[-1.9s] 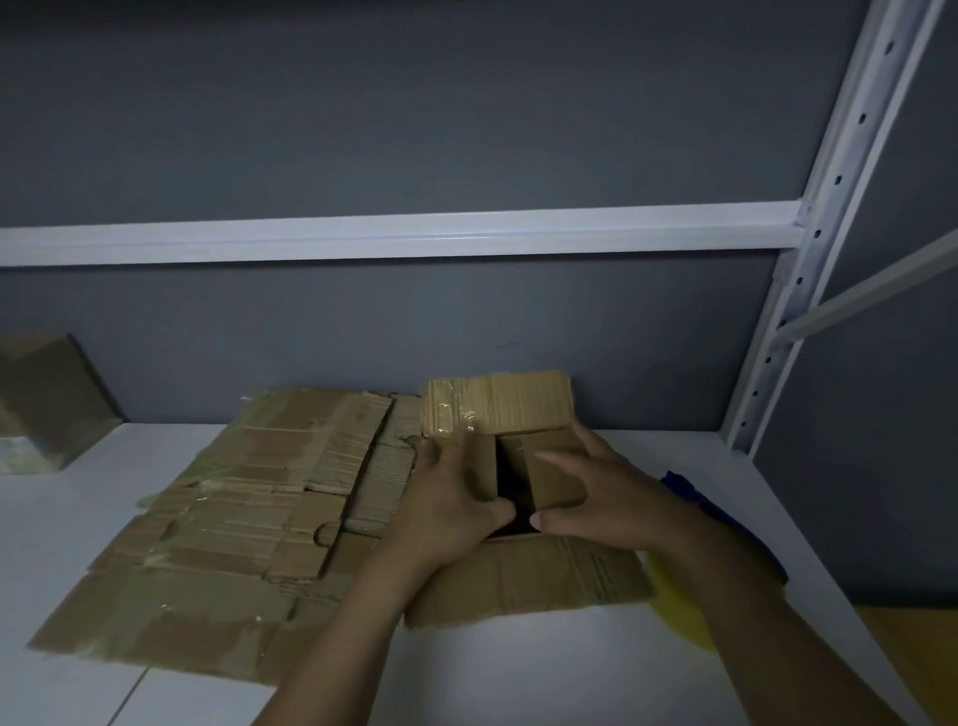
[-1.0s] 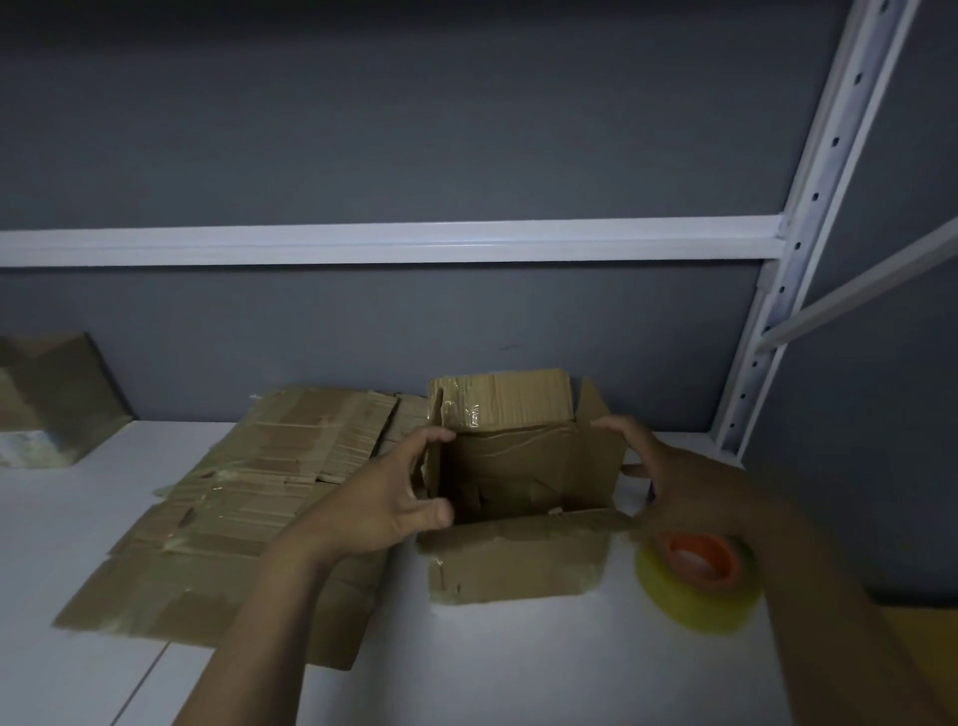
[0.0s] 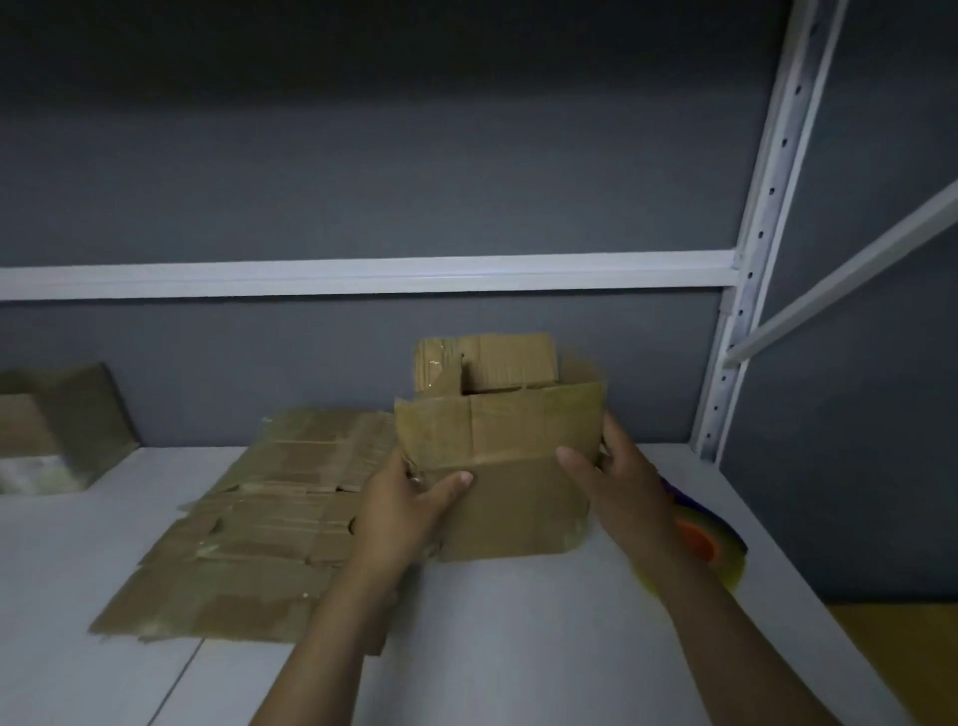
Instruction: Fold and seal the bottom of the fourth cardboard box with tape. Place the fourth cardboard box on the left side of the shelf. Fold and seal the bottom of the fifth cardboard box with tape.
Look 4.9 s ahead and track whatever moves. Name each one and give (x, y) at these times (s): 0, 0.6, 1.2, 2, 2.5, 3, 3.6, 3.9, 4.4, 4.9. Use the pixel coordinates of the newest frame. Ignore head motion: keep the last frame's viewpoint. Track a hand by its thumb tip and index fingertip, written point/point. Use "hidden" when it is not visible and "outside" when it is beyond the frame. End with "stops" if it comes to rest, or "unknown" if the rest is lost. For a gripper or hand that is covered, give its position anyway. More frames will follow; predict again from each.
wide open cardboard box: (503, 457) (265, 503) outside outside outside outside outside stops
narrow cardboard box with notched flaps: (307, 482) (307, 482) (307, 482) (307, 482) (307, 482) (307, 482) (307, 482) (307, 482) (333, 486) (341, 490)
left hand: (469, 475)/(444, 441) outside outside outside outside outside outside (28, 550)/(40, 517) (233, 499)/(237, 496) (238, 452)/(239, 457)
right hand: (558, 445)/(567, 407) (204, 538)/(203, 527) outside outside outside outside outside (92, 551)/(133, 528) (227, 525)/(298, 470) (262, 533)/(303, 482)

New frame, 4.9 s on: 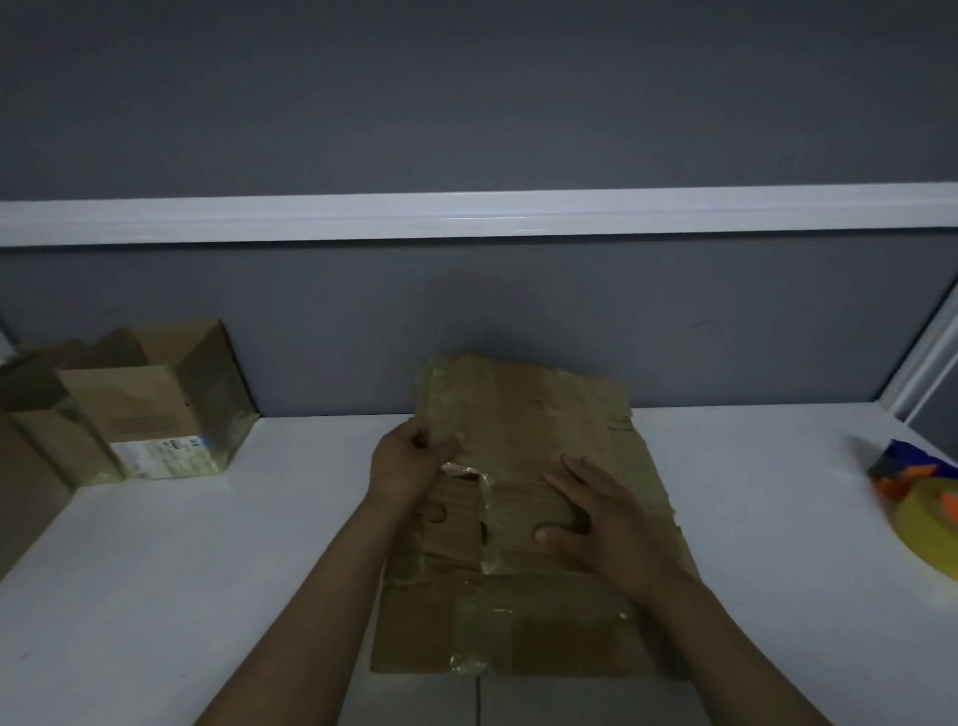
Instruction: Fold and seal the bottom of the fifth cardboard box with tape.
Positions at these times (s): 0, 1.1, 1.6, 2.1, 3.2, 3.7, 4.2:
narrow cardboard box with notched flaps: (527, 464) (696, 389) (685, 431) (735, 454) (744, 450) stops
left hand: (461, 433)/(450, 437) (671, 353)/(677, 325) (835, 364)/(840, 388) (865, 376)/(840, 392) (802, 379)/(747, 366) (841, 382)/(758, 334) (803, 364)/(749, 306)
right hand: (532, 532)/(542, 466) (883, 370)/(861, 379) (862, 399)/(817, 379) (878, 349)/(864, 306) (879, 404)/(866, 365) (863, 409)/(855, 373) (876, 383)/(855, 368)

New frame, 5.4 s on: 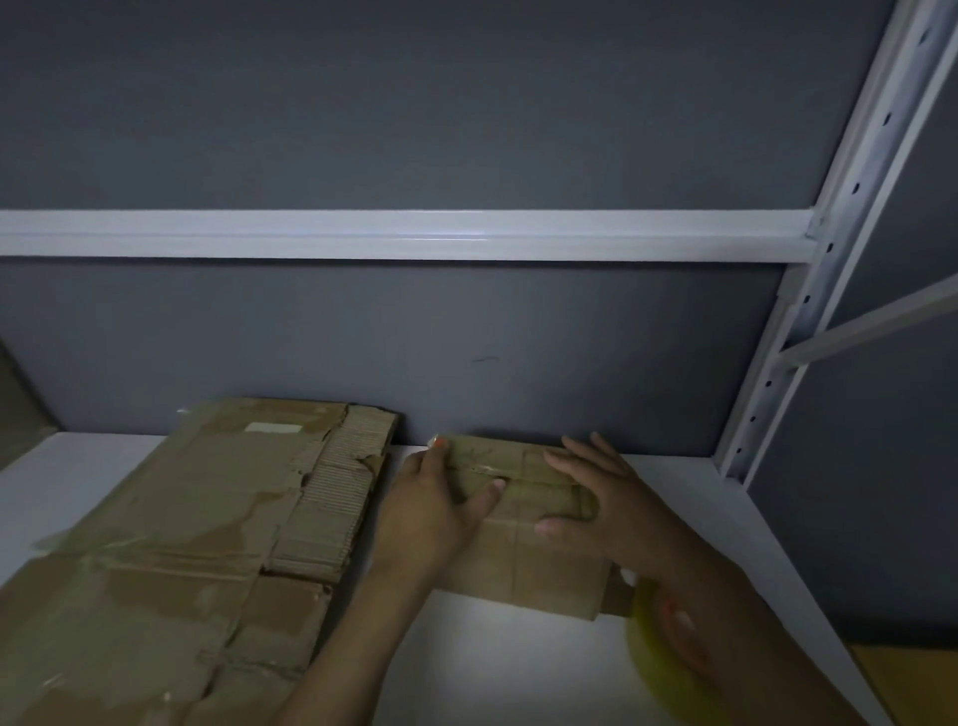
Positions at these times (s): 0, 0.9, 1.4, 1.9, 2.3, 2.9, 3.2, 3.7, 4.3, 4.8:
narrow cardboard box with notched flaps: (521, 527) (533, 546) (549, 558) (537, 548) (485, 531) stops
blue and orange tape dispenser: (677, 641) (677, 641) (706, 630) (692, 446) (598, 444) (578, 437) (580, 437) (580, 456) (603, 434) (598, 458)
left hand: (498, 479)/(439, 431) (553, 524)/(509, 500) (575, 532)/(530, 483) (578, 528)/(535, 485) (471, 353)/(539, 388) (514, 352)/(519, 367) (469, 341)/(464, 370) (448, 423)/(445, 446) (434, 396)/(434, 413) (451, 449)/(454, 472)
right hand: (533, 523)/(542, 448) (575, 504)/(567, 455) (717, 592)/(728, 588) (706, 418)/(737, 400) (615, 424)/(636, 385) (602, 437)/(596, 361) (592, 440)/(581, 371) (579, 455)/(552, 399) (619, 447)/(573, 372) (594, 447)/(551, 414)

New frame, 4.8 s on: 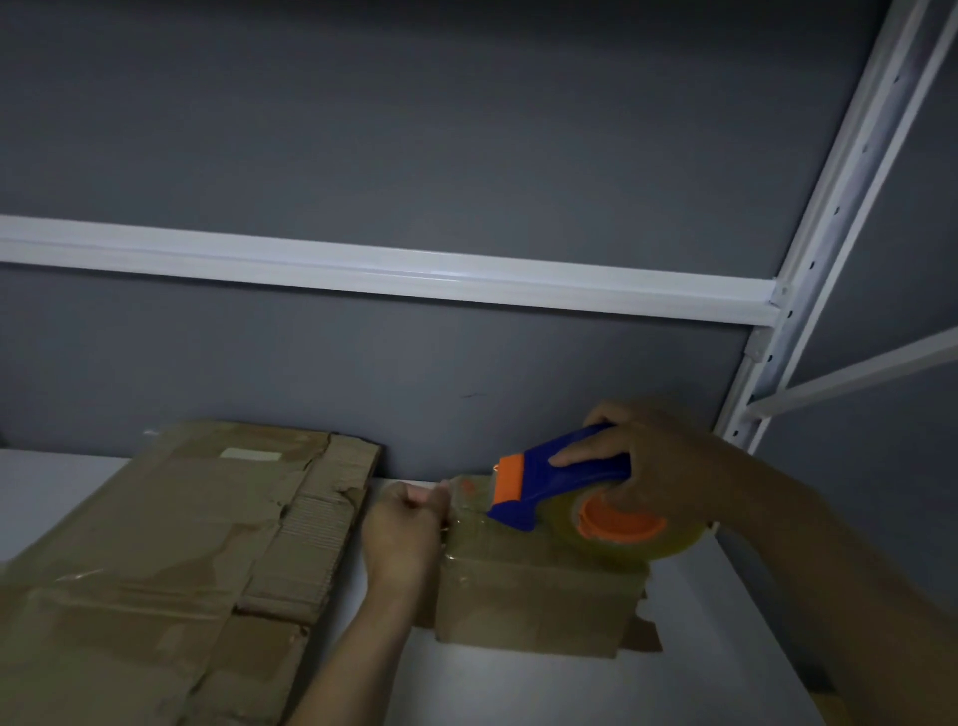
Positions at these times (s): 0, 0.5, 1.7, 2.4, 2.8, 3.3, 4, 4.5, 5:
narrow cardboard box with notched flaps: (539, 573) (538, 577) (528, 555) (528, 547) (529, 539) (521, 522) (525, 524) (535, 544) (543, 571)
blue and orange tape dispenser: (603, 501) (582, 502) (673, 517) (669, 531) (712, 542) (675, 577) (680, 622) (678, 636) (718, 684)
left hand: (442, 485)/(444, 509) (449, 512)/(418, 506) (490, 547)/(485, 454) (526, 535)/(495, 501) (503, 529)/(489, 484) (578, 575)/(555, 492) (576, 555)/(533, 501) (610, 587)/(557, 478) (618, 612)/(564, 484)
right hand: (586, 489)/(547, 455) (564, 486)/(518, 461) (637, 503)/(610, 462) (627, 501)/(610, 460) (662, 514)/(646, 472) (645, 566)/(633, 505) (645, 631)/(647, 568) (652, 604)/(654, 551) (706, 623)/(710, 637)

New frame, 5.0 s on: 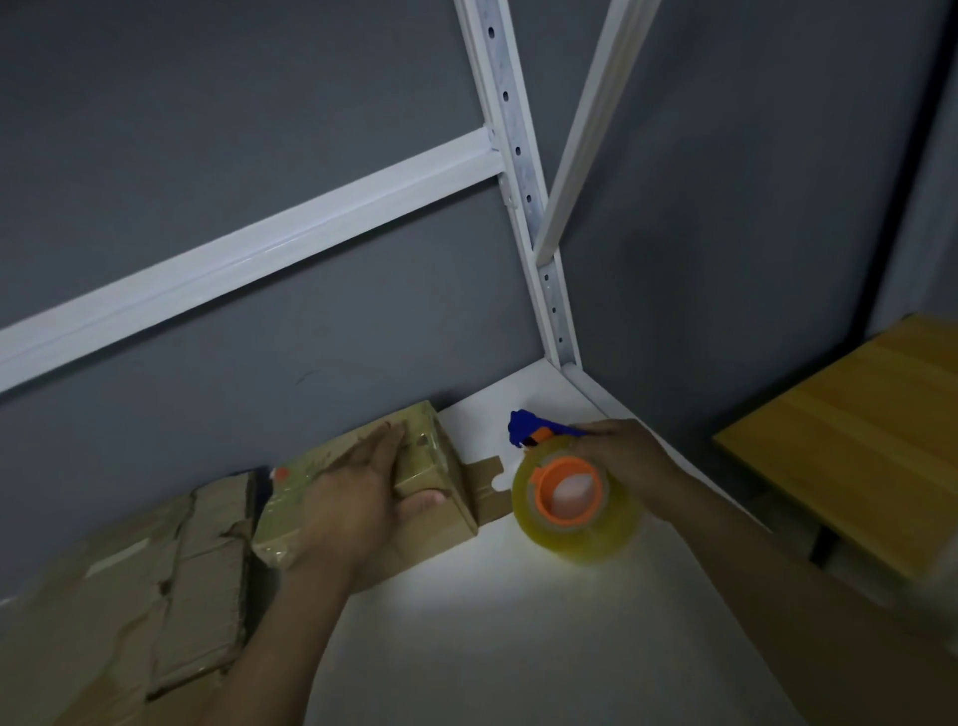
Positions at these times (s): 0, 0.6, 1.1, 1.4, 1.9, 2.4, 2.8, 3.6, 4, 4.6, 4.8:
narrow cardboard box with notched flaps: (374, 497) (373, 498) (374, 499) (370, 503) (368, 507) (419, 484) stops
blue and orange tape dispenser: (569, 488) (580, 480) (580, 480) (580, 480) (580, 480) (574, 494) (549, 474) (448, 437) (462, 439) (468, 455) (452, 450)
left hand: (446, 490)/(395, 410) (433, 498)/(402, 423) (431, 496)/(400, 416) (420, 503)/(391, 417) (356, 518)/(305, 461) (401, 493)/(391, 468) (416, 495)/(388, 460) (338, 391)/(396, 410) (366, 436)/(365, 440) (330, 495)/(336, 507) (316, 491)/(321, 502)
right hand: (548, 449)/(559, 456) (444, 436)/(452, 451) (418, 430)/(440, 426) (402, 431)/(411, 421) (376, 495)/(394, 479) (546, 462)/(545, 403) (566, 455)/(569, 435) (453, 435)/(434, 341) (463, 446)/(423, 361) (455, 470)/(409, 401) (439, 464)/(394, 395)

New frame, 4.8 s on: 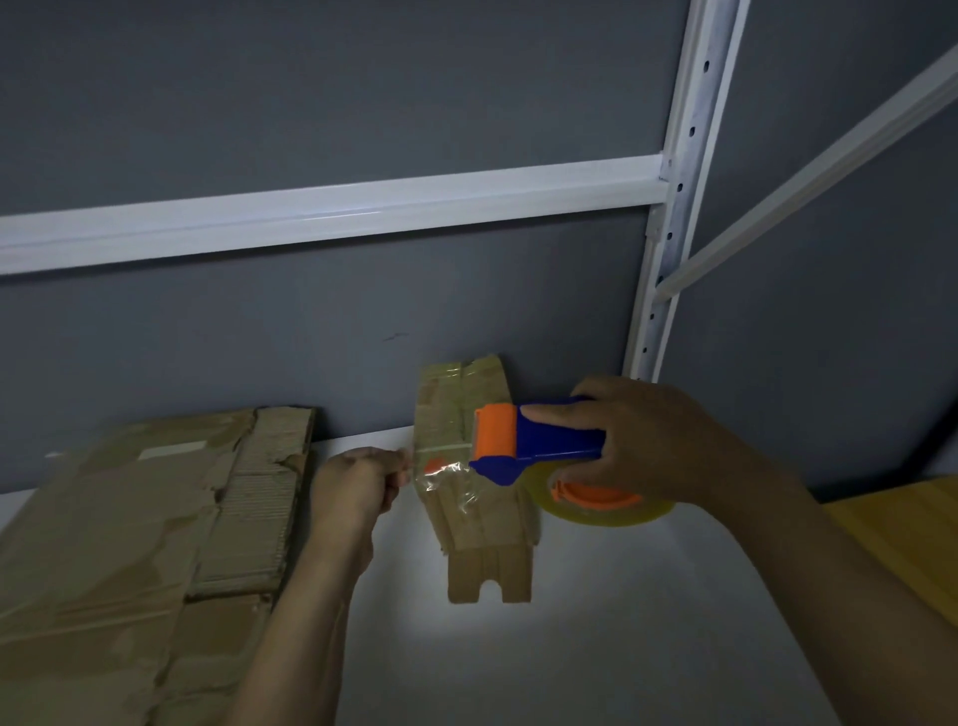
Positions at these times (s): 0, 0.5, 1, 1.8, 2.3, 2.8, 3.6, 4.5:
narrow cardboard box with notched flaps: (473, 472) (473, 472) (473, 472) (450, 476) (462, 479) stops
blue and orange tape dispenser: (579, 464) (636, 456) (623, 493) (572, 526) (575, 521) (633, 565) (669, 574) (669, 574)
left hand: (402, 454)/(408, 467) (398, 438)/(399, 460) (418, 460)/(428, 509) (486, 528)/(468, 447) (492, 543)/(478, 446) (518, 543)/(486, 441) (490, 541)/(473, 443) (447, 506)/(424, 478)
right hand: (549, 472)/(521, 389) (611, 471)/(587, 399) (602, 499)/(576, 431) (545, 524)/(532, 440) (576, 566)/(558, 482) (603, 531)/(584, 474) (593, 501)/(564, 498) (489, 493)/(479, 464)

